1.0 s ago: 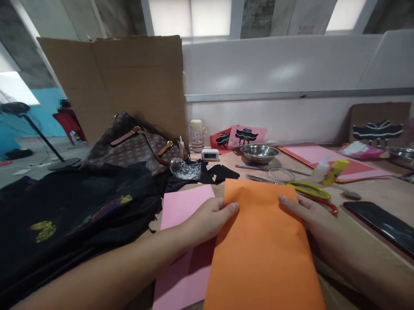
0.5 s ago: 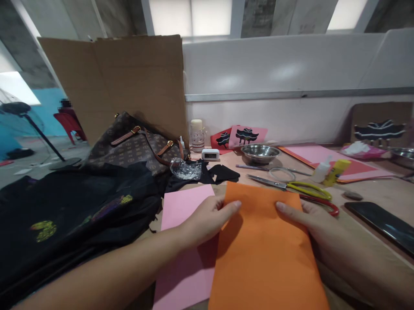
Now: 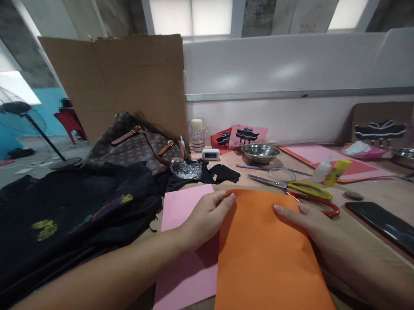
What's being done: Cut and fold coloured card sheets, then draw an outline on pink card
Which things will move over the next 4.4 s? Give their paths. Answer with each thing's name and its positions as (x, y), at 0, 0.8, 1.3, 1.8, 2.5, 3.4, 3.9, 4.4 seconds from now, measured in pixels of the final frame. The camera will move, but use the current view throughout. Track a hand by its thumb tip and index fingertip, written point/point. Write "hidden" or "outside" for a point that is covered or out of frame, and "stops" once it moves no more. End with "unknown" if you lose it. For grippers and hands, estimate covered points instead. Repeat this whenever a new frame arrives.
folded orange card sheet: (267, 250) (228, 250) (226, 245) (228, 246) (230, 249) (225, 244) stops
left hand: (237, 196)/(241, 207) (217, 189)/(224, 188) (217, 189)/(222, 188) (218, 191)/(223, 192) (218, 192)/(224, 194) (214, 189)/(219, 188) stops
right hand: (278, 206)/(259, 202) (263, 287)/(244, 230) outside/(231, 293) unknown

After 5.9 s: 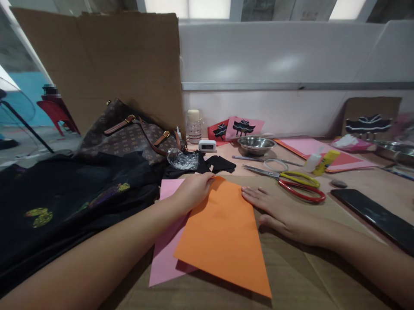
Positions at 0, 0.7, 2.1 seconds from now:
folded orange card sheet: (223, 229) (222, 230) (215, 218)
left hand: (210, 180)/(216, 178) (211, 179)/(216, 179) (271, 270)/(261, 235)
right hand: (254, 219)/(243, 193) (254, 218)/(244, 193) (256, 229)/(241, 202)

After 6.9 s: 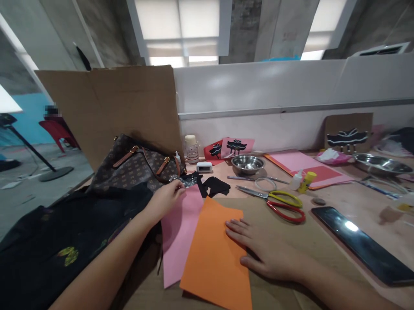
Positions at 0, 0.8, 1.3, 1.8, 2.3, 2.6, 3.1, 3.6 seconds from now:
folded pink card sheet: (180, 229) (192, 190) (226, 192) (223, 184) (228, 184) (220, 181) (197, 173) (228, 156)
left hand: (183, 189)/(183, 192) (171, 142)/(174, 137) (223, 169)/(222, 171) (216, 166)/(215, 167) (215, 161)/(212, 149) (205, 153)/(208, 155) (169, 139)/(170, 139) (206, 148)/(183, 124)
right hand: (241, 263)/(227, 232) (219, 175)/(215, 183) (228, 175)/(227, 181) (233, 175)/(230, 180) (235, 168)/(236, 175) (233, 171)/(234, 179) (253, 170)/(259, 181) (250, 156)/(247, 162)

